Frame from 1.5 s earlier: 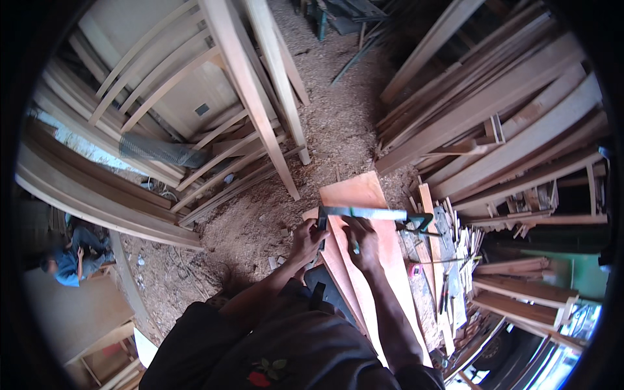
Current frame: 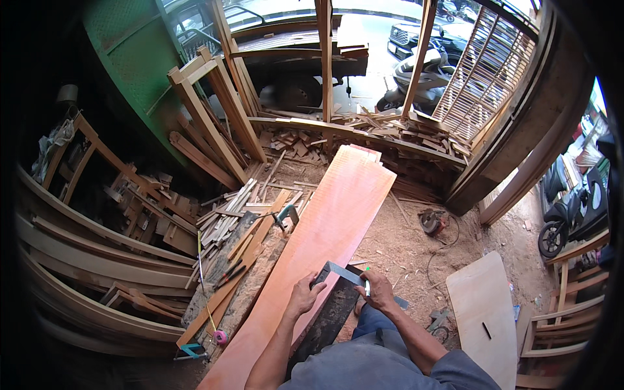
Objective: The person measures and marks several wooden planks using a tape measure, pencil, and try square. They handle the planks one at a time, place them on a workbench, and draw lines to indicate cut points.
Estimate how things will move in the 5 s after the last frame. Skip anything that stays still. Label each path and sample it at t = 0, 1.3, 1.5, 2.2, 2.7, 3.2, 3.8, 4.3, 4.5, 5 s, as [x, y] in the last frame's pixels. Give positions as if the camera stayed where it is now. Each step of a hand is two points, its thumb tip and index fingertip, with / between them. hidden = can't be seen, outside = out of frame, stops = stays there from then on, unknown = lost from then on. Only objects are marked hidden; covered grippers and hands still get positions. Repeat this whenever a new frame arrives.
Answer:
metal try square: [337, 270] [367, 181] [367, 183] [362, 177] [364, 178] [370, 181] [363, 179] [359, 190] [345, 228] [264, 270]
green and white marker pen: [368, 284] [424, 177] [416, 162] [375, 153] [377, 153] [403, 166] [398, 164] [429, 180] [429, 191] [391, 222]
left hand: [324, 284]/[316, 274] [347, 176]/[342, 175] [347, 177]/[341, 175] [349, 178]/[344, 177] [349, 178]/[344, 177] [349, 178]/[343, 177] [347, 177]/[341, 175] [338, 188]/[331, 187] [320, 228]/[314, 228] [251, 300]/[254, 304]
right hand: [357, 288]/[363, 278] [417, 182]/[420, 177] [409, 166]/[411, 163] [369, 163]/[368, 162] [370, 162]/[370, 163] [398, 175]/[398, 176] [393, 174]/[394, 176] [422, 184]/[423, 187] [421, 190]/[419, 200] [387, 215]/[387, 231]

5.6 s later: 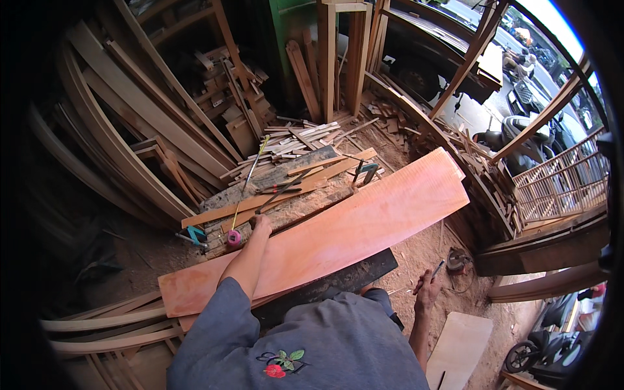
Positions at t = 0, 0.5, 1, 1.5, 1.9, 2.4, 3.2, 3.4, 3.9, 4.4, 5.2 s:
green and white marker pen: [435, 272] [399, 250] [351, 213] [294, 220] [301, 222] stops
pincers with orange and black handles: [280, 189] [280, 189] [280, 189] [280, 189] [273, 192] [313, 184] [378, 207] [382, 214] [414, 222] [384, 192] [348, 209]
flat wooden slat: [239, 207] [239, 207] [239, 207] [239, 207] [239, 207] [258, 208] [292, 169] [307, 110] [374, 148] [296, 248] [285, 267]
left hand: [258, 215]/[260, 217] [265, 226]/[261, 227] [273, 230]/[261, 225] [279, 251]/[264, 244] [271, 239]/[263, 237] [279, 206]/[278, 197] [278, 175]/[281, 165] [291, 137]/[294, 114] [364, 156]/[361, 136] [308, 241]/[300, 229] [299, 256]/[296, 250]
right hand: [430, 269]/[422, 278] [399, 256]/[392, 260] [357, 221]/[354, 220] [298, 218]/[303, 216] [290, 194]/[288, 191] [329, 204]/[331, 201] [378, 228]/[374, 225] [386, 228]/[373, 228] [421, 234]/[404, 227] [381, 214]/[376, 214] [353, 230]/[359, 210]

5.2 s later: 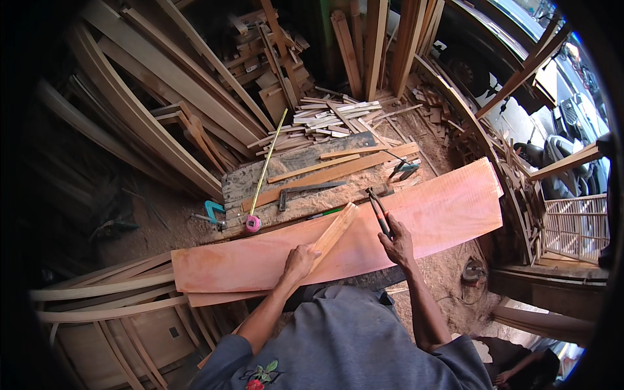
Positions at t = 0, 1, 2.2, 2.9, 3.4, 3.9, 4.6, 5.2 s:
pincers with orange and black handles: [380, 214] [368, 210] [381, 217] [373, 245] [371, 247] [372, 244] [373, 229] [377, 235]
left hand: [319, 253]/[317, 245] [324, 255]/[321, 251] [325, 260]/[323, 255] [297, 262]/[311, 262] [297, 267]/[308, 265] [307, 266]/[318, 264] [300, 256]/[316, 253] [295, 261]/[310, 260]
right hand: [381, 236]/[391, 214] [374, 232]/[377, 206] [382, 240]/[383, 229] [379, 267]/[370, 262] [382, 267]/[372, 264] [368, 260]/[362, 263] [373, 246]/[367, 228] [384, 255]/[374, 237]

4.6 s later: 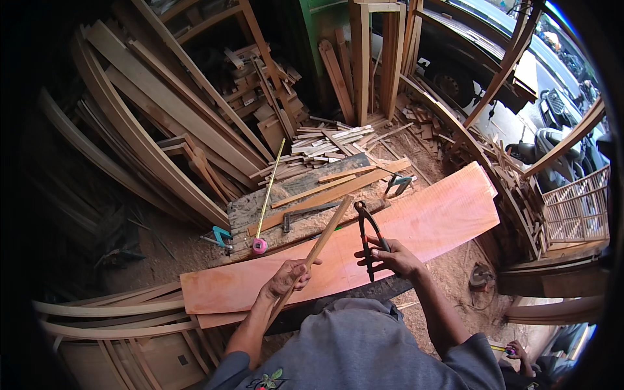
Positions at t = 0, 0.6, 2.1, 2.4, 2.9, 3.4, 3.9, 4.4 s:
pincers with orange and black handles: [371, 236] [375, 241] [340, 198] [335, 197] [343, 196] stops
flat wooden slat: [302, 271] [297, 274] [288, 279] [277, 286] [244, 261] [330, 173] [324, 138] [324, 138]
left hand: [305, 266]/[320, 264] [301, 270]/[316, 272] [291, 275]/[292, 268] [290, 274]/[282, 264] [308, 259]/[303, 233] [304, 277]/[291, 261] [317, 249]/[297, 240] [318, 249]/[299, 244]
right hand: [373, 251]/[366, 237] [384, 259]/[373, 245] [343, 208]/[349, 203] [339, 207]/[342, 197] [327, 241]/[336, 242] [339, 199]/[337, 214] [333, 159]/[339, 159] [381, 190]/[368, 173]

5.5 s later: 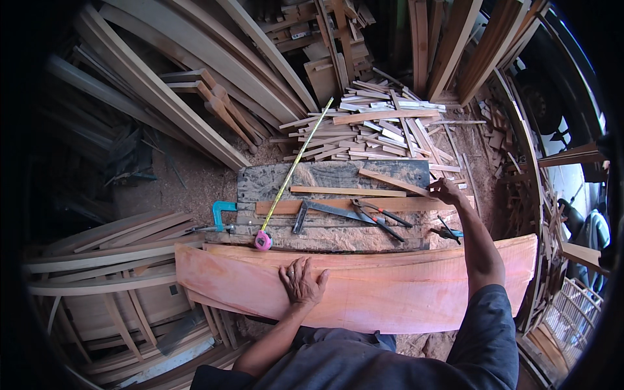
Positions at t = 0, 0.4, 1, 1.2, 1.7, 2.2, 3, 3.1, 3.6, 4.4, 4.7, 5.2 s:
long flat wooden slat: [366, 205] [364, 208] [366, 209] [369, 209] [389, 202] [440, 159] [369, 146] stops
short wooden stick: [397, 182] [399, 177] [399, 177] [399, 177] [399, 177] [399, 177] [399, 177] [395, 169] [376, 152] outside stops
right hand: [428, 198]/[431, 190] [438, 212]/[442, 203] [435, 212]/[443, 202] [434, 211]/[447, 202] [462, 200]/[475, 194] [521, 198]/[532, 200] [420, 185]/[427, 171] [421, 189]/[424, 179] [389, 184]/[391, 185] [281, 77]/[280, 74] [307, 233]/[307, 224] [363, 303]/[368, 290]

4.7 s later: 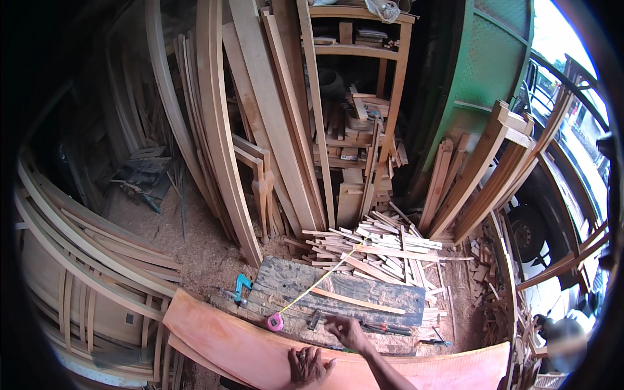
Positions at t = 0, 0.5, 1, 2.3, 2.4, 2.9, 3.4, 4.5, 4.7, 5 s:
wide pinkish wooden plank: [336, 371] [336, 371] [336, 371] [383, 368] [387, 369] [369, 367] [338, 367] [359, 377] [364, 372] [370, 369]
left hand: [334, 362]/[318, 350] [336, 358]/[320, 350] [336, 356]/[322, 347] [336, 363]/[325, 352] [340, 365]/[329, 354] [258, 343]/[240, 332] [214, 351]/[212, 350] [291, 354]/[283, 340] [304, 357]/[294, 341] [304, 355]/[293, 341]
right hand: [327, 326]/[327, 319] [362, 388]/[366, 379] outside outside outside outside outside outside outside outside

